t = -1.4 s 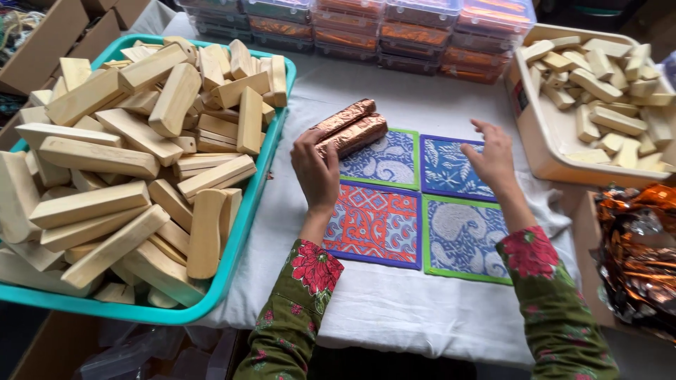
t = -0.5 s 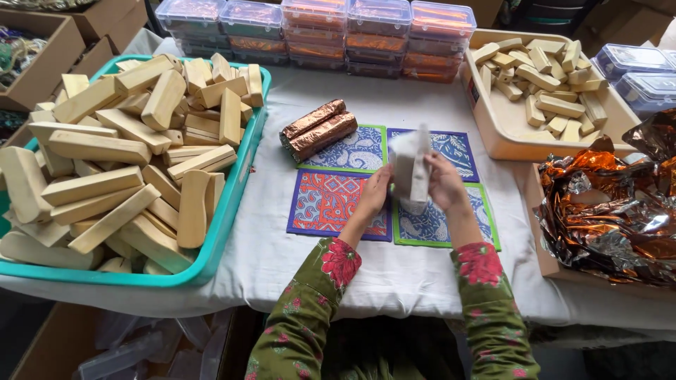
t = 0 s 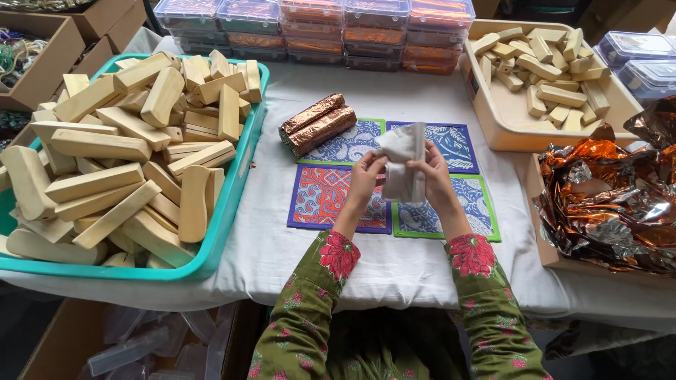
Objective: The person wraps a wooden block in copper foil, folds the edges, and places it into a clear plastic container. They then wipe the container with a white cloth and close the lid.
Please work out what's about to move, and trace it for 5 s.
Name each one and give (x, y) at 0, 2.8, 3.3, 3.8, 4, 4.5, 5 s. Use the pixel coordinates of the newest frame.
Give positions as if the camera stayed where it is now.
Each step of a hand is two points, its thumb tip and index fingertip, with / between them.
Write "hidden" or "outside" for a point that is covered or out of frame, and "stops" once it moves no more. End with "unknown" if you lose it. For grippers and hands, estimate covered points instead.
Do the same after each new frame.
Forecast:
white cloth: (404, 163) (391, 170) (390, 172) (389, 173) (389, 171) (390, 172) (474, 149)
clear plastic container with hinged lid: hidden hidden hidden (158, 335) (201, 327) (315, 338) (377, 177)
right hand: (407, 165)/(418, 137) (373, 180)/(388, 155) (375, 180)/(387, 156) (381, 178)/(388, 158) (382, 176)/(388, 156) (391, 169)/(390, 159) (470, 146)/(454, 135)

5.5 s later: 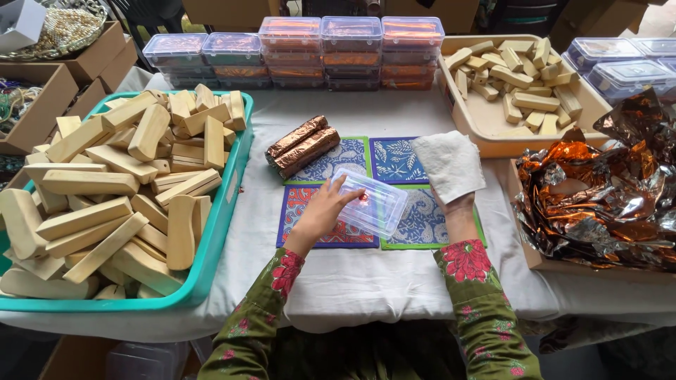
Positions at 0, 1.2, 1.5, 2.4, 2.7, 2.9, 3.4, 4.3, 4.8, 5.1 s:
white cloth: (450, 165) (457, 168) (441, 162) (452, 165) (448, 164) (442, 164) (440, 166) (443, 165) (451, 158) (432, 168)
clear plastic container with hinged lid: (367, 203) (389, 186) (396, 191) (377, 197) (390, 202) (391, 202) (350, 189) (377, 188) (387, 181) (390, 185)
left hand: (336, 217)/(362, 190) (369, 177)/(344, 158) (371, 176)/(355, 161) (418, 208)/(419, 194) (421, 227)/(423, 218) (388, 189)/(391, 196) (362, 203)/(350, 198) (359, 184)/(349, 160) (370, 197)/(344, 161) (379, 199)/(354, 161)
right hand: (473, 153)/(454, 138) (470, 164)/(452, 152) (449, 162)/(434, 157) (466, 158)/(450, 149) (461, 159)/(447, 152) (455, 159)/(441, 153) (455, 165)/(442, 158) (457, 162)/(443, 155) (462, 155)/(456, 144) (444, 155)/(435, 153)

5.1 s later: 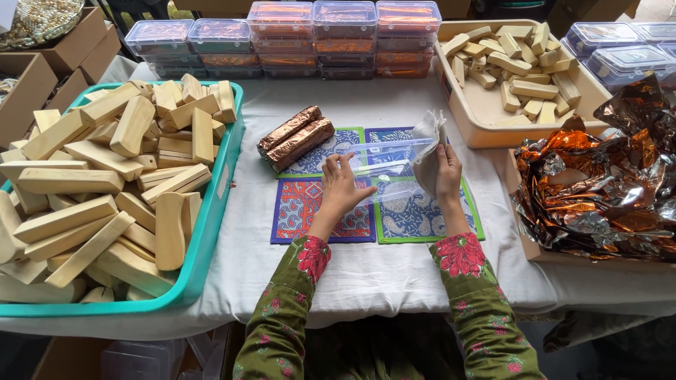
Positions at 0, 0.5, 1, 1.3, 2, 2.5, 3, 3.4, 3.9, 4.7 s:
white cloth: (429, 158) (425, 156) (381, 182) (377, 179) (364, 184) (396, 188) (359, 175) (372, 173) (368, 177) (369, 187)
left hand: (376, 191)/(349, 153) (381, 196)/(341, 143) (358, 179)/(353, 159) (356, 180)/(349, 160) (352, 174)/(348, 161) stops
right hand: (441, 146)/(431, 143) (435, 150)/(434, 147) (390, 188)/(385, 179) (388, 187)/(384, 175) (374, 192)/(365, 195) (406, 193)/(396, 192) (368, 183)/(359, 184) (380, 176)/(378, 175) (376, 180)/(374, 176) (389, 192)/(380, 193)

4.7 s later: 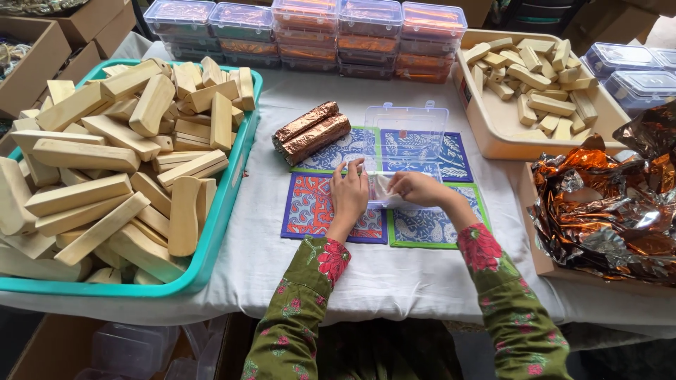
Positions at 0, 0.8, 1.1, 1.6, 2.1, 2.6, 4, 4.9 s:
white cloth: (382, 189) (375, 188) (379, 183) (399, 182) (378, 188) (411, 191) (419, 195) (455, 162)
right hand: (402, 196)/(393, 196) (380, 185)/(367, 184) (393, 181)/(375, 176) (414, 179)/(398, 174) (386, 189)/(373, 192) (418, 195)/(410, 200) (424, 197)/(418, 201) (465, 162)/(479, 142)

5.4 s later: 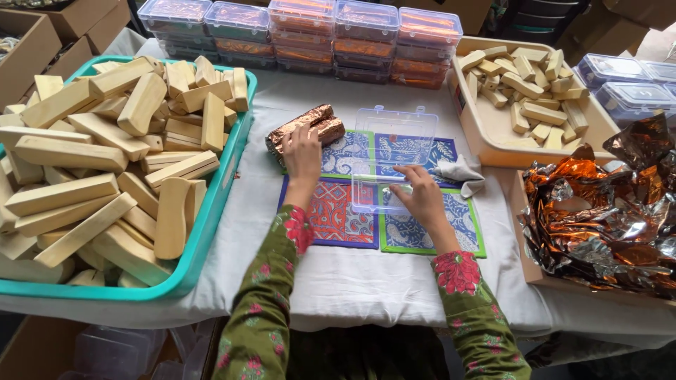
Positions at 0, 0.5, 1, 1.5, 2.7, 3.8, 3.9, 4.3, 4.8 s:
copper foil-wrapped block: (316, 137) (314, 135) (323, 137) (362, 114) (403, 158) (386, 187) (385, 188) (387, 191) (391, 190)
left hand: (319, 139)/(315, 128) (313, 149)/(302, 132) (321, 154)/(305, 131) (362, 140)/(341, 126) (395, 166)/(399, 152) (379, 179)/(366, 172) (378, 186)/(364, 175) (390, 189)/(384, 184) (391, 192)/(388, 182)
right hand: (390, 187)/(395, 167) (387, 191)/(390, 171) (388, 192)/(390, 171) (401, 172)/(415, 144) (415, 161)/(411, 159) (395, 182)/(391, 177) (394, 184)/(390, 180) (392, 184)/(391, 179) (402, 183)/(403, 182)

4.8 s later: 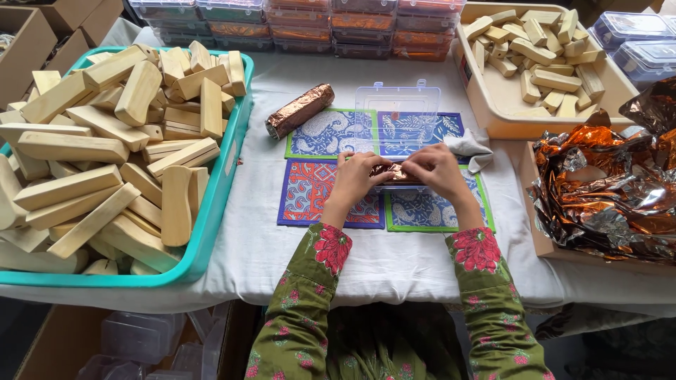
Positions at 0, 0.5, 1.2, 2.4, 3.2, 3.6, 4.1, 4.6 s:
copper foil-wrapped block: (300, 110) (300, 110) (300, 110) (300, 110) (300, 105) (315, 95) (401, 129) (411, 127)
left hand: (394, 175)/(390, 165) (391, 175)/(388, 166) (390, 174)/(386, 166) (331, 125)/(329, 122) (300, 117)/(287, 108) (318, 104)/(304, 99) (395, 144)/(388, 130) (408, 152)/(399, 127)
right hand: (406, 166)/(407, 165) (424, 166)/(410, 166) (431, 166)/(412, 148) (385, 194)/(393, 165) (397, 151)/(411, 125) (409, 146)/(419, 127) (410, 154)/(403, 140) (426, 142)/(419, 130)

